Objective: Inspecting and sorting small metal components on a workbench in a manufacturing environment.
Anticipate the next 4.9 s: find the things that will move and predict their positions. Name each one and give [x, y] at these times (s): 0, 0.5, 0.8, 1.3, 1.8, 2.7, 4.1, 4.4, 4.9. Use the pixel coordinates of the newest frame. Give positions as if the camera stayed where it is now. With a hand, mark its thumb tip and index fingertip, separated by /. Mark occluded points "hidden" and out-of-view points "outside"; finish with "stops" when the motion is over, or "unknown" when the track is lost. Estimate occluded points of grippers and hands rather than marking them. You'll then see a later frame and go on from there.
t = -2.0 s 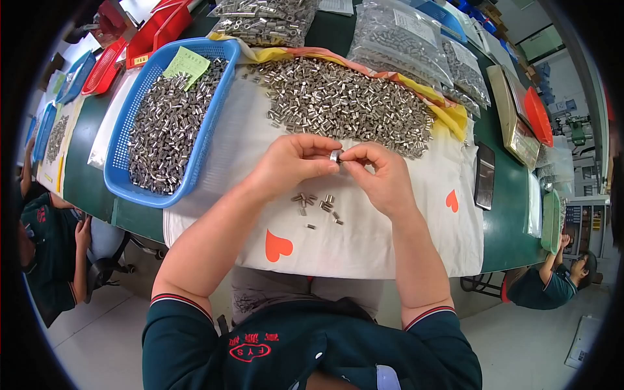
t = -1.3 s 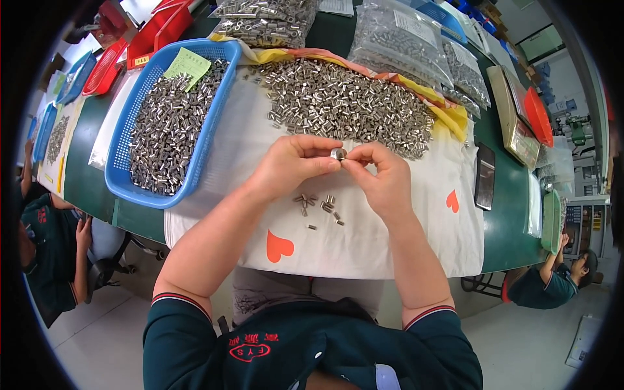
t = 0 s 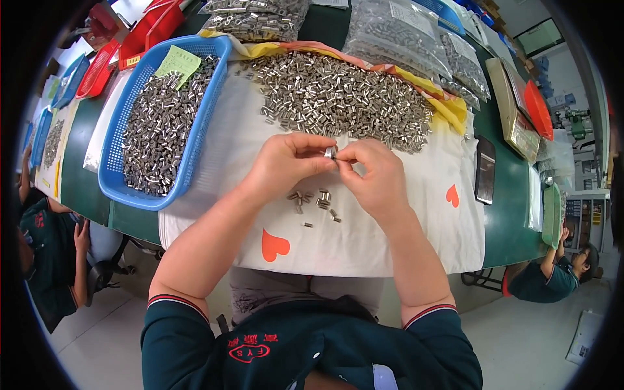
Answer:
round steel ring gauge: [331, 153] [330, 163] [332, 163] [330, 155] [327, 153] [333, 158] [331, 153] [330, 158] [338, 184]
left hand: [329, 164]/[330, 144] [329, 173]/[333, 154] [329, 175]/[336, 155] [328, 162]/[333, 145] [328, 161]/[331, 141] [334, 169]/[337, 151] [327, 165]/[332, 145] [331, 167]/[334, 149] [335, 196]/[341, 176]
right hand: [344, 162]/[346, 159] [347, 161]/[346, 157] [353, 145]/[354, 140] [358, 159]/[356, 157] [352, 156]/[349, 152] [359, 148]/[356, 141] [344, 162]/[342, 155] [346, 164]/[346, 158] [339, 142]/[339, 134]

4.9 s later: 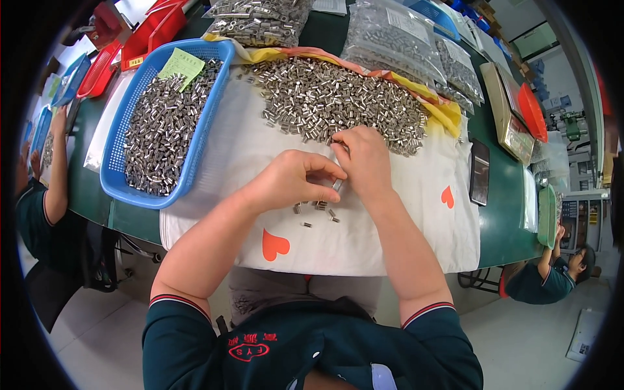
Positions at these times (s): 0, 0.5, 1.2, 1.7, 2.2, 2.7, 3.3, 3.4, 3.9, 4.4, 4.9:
round steel ring gauge: [337, 185] [328, 153] [328, 158] [335, 183] [328, 153] [334, 173] [325, 151] [329, 153] [328, 156] [339, 179] [330, 156]
small metal cylinder: [331, 142] [333, 156] [333, 161] hidden hidden hidden hidden hidden hidden hidden hidden
small metal cylinder: hidden hidden hidden hidden hidden hidden [339, 147] [340, 152] [332, 158] hidden hidden
left hand: [334, 197]/[340, 178] [326, 162]/[329, 143] [328, 170]/[331, 153] [330, 200]/[339, 180] [326, 164]/[329, 145] [332, 184]/[337, 167] [323, 158]/[328, 142] [325, 161]/[331, 144] [325, 168]/[329, 147] [335, 189]/[340, 169] [329, 168]/[333, 150]
right hand: [339, 145]/[339, 138] [342, 162]/[338, 154] [344, 166]/[340, 161] [335, 152]/[330, 145] [339, 161]/[339, 154] [349, 160]/[350, 154] [348, 149]/[348, 145] [345, 157]/[344, 152] [340, 162]/[341, 158] [355, 146]/[354, 141] [349, 150]/[349, 146]

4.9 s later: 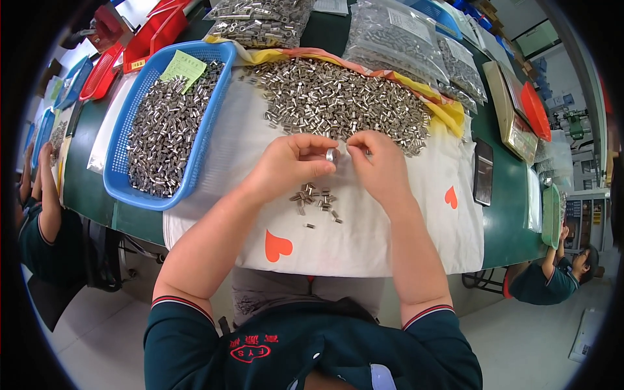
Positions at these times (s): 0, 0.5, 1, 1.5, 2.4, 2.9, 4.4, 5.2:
round steel ring gauge: [332, 156] [329, 153] [328, 150] [325, 145] [315, 146] [342, 154] [395, 221] [343, 192]
small metal cylinder: [346, 144] [333, 155] [333, 152] [330, 147] [326, 148] [351, 154] hidden hidden
left hand: [332, 168]/[335, 150] [328, 164]/[331, 144] [327, 160]/[329, 141] [323, 151]/[324, 136] [313, 152]/[317, 134] [332, 149]/[342, 140] [390, 221]/[403, 211] [339, 196]/[347, 187]
right hand: [352, 150]/[351, 146] [343, 161]/[342, 154] [342, 159]/[341, 152] [342, 157]/[337, 145] [335, 155]/[331, 145] [355, 156]/[349, 150] [462, 131]/[462, 130] [369, 155]/[370, 155]

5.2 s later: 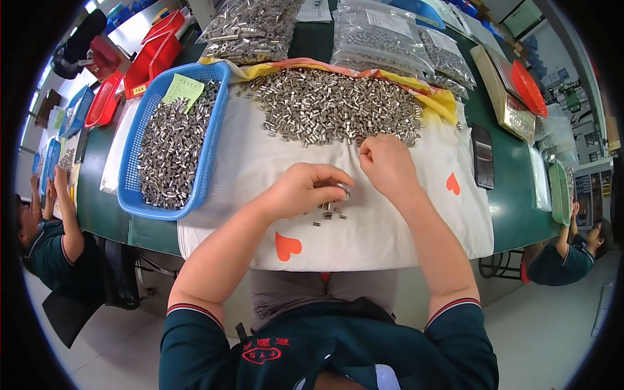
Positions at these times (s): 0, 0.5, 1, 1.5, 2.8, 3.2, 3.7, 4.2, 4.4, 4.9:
round steel ring gauge: [344, 190] [332, 154] [327, 151] [332, 161] [338, 171] [334, 161] [337, 171] [338, 170] [333, 162] [333, 162]
small metal cylinder: hidden hidden hidden hidden [348, 144] [339, 161] hidden hidden hidden hidden
small metal cylinder: hidden hidden hidden hidden hidden hidden hidden [357, 153] [350, 152] [337, 164]
left hand: [341, 194]/[349, 186] [324, 157]/[331, 144] [323, 152]/[329, 136] [329, 170]/[337, 146] [336, 180]/[343, 161] [332, 171]/[336, 150] [335, 182]/[340, 163] [335, 182]/[342, 162] [333, 172]/[338, 152] [333, 173]/[335, 153]
right hand: [367, 153]/[368, 153] [342, 160]/[342, 154] [337, 162]/[338, 155] [345, 163]/[345, 158] [353, 148]/[357, 147] [346, 167]/[346, 161] [350, 168]/[351, 163] [363, 153]/[363, 151] [355, 158]/[355, 155] [345, 168]/[344, 161]

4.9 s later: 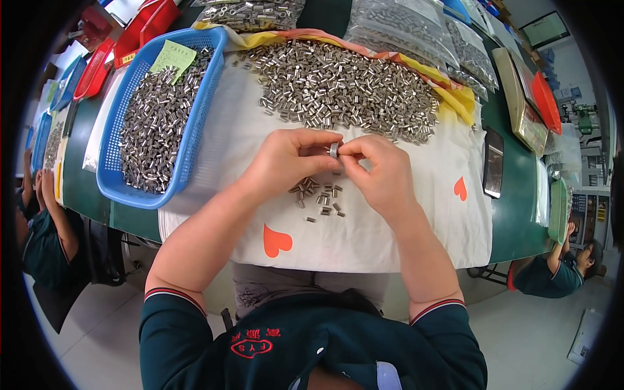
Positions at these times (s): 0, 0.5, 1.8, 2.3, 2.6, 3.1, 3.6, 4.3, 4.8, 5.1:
round steel ring gauge: [334, 150] [337, 165] [335, 164] [341, 167] [345, 181] [338, 155] [338, 167] [335, 154] stops
small metal cylinder: hidden hidden hidden [385, 145] [360, 149] [343, 157] hidden hidden hidden hidden
small metal cylinder: hidden hidden hidden hidden hidden hidden hidden [361, 141] [342, 157] [342, 157]
left hand: [334, 162]/[338, 140] [329, 178]/[339, 155] [330, 176]/[339, 154] [334, 181]/[345, 159] [333, 192]/[346, 172] [335, 167]/[341, 146] [336, 179]/[344, 158] [335, 164]/[343, 141] [335, 166]/[338, 144] [335, 166]/[338, 144]
right hand: [348, 158]/[348, 150] [392, 140]/[390, 137] [371, 152]/[374, 146] [391, 149]/[393, 145] [367, 153]/[366, 149] [350, 163]/[352, 158] [362, 157]/[363, 151] [369, 148]/[369, 142] [351, 161]/[354, 159] [350, 161]/[353, 158]

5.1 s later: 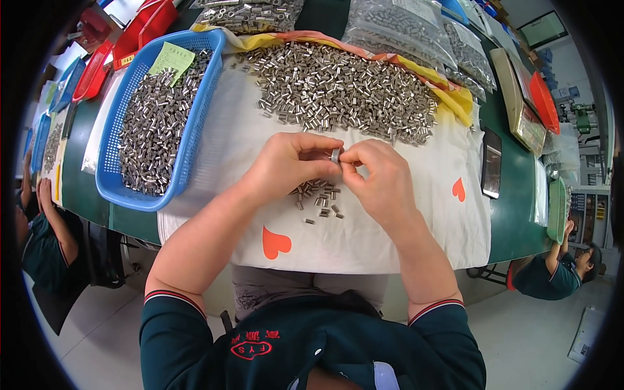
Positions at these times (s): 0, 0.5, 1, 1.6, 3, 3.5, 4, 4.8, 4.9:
round steel ring gauge: [336, 156] [343, 176] [340, 166] [336, 154] [332, 152] [329, 153] [326, 156] [317, 148] [319, 148]
left hand: [333, 168]/[337, 145] [337, 188]/[346, 166] [334, 178]/[345, 157] [333, 166]/[338, 145] [328, 162]/[333, 141] [323, 162]/[330, 138] [322, 165]/[327, 141] [312, 145]/[322, 139] [311, 140]/[318, 142]
right hand: [349, 163]/[352, 159] [370, 147]/[371, 143] [368, 140]/[369, 137] [351, 160]/[350, 155] [346, 160]/[348, 156] [348, 159]/[347, 154] [342, 160]/[342, 157] [349, 155]/[351, 149] [347, 156]/[349, 151]

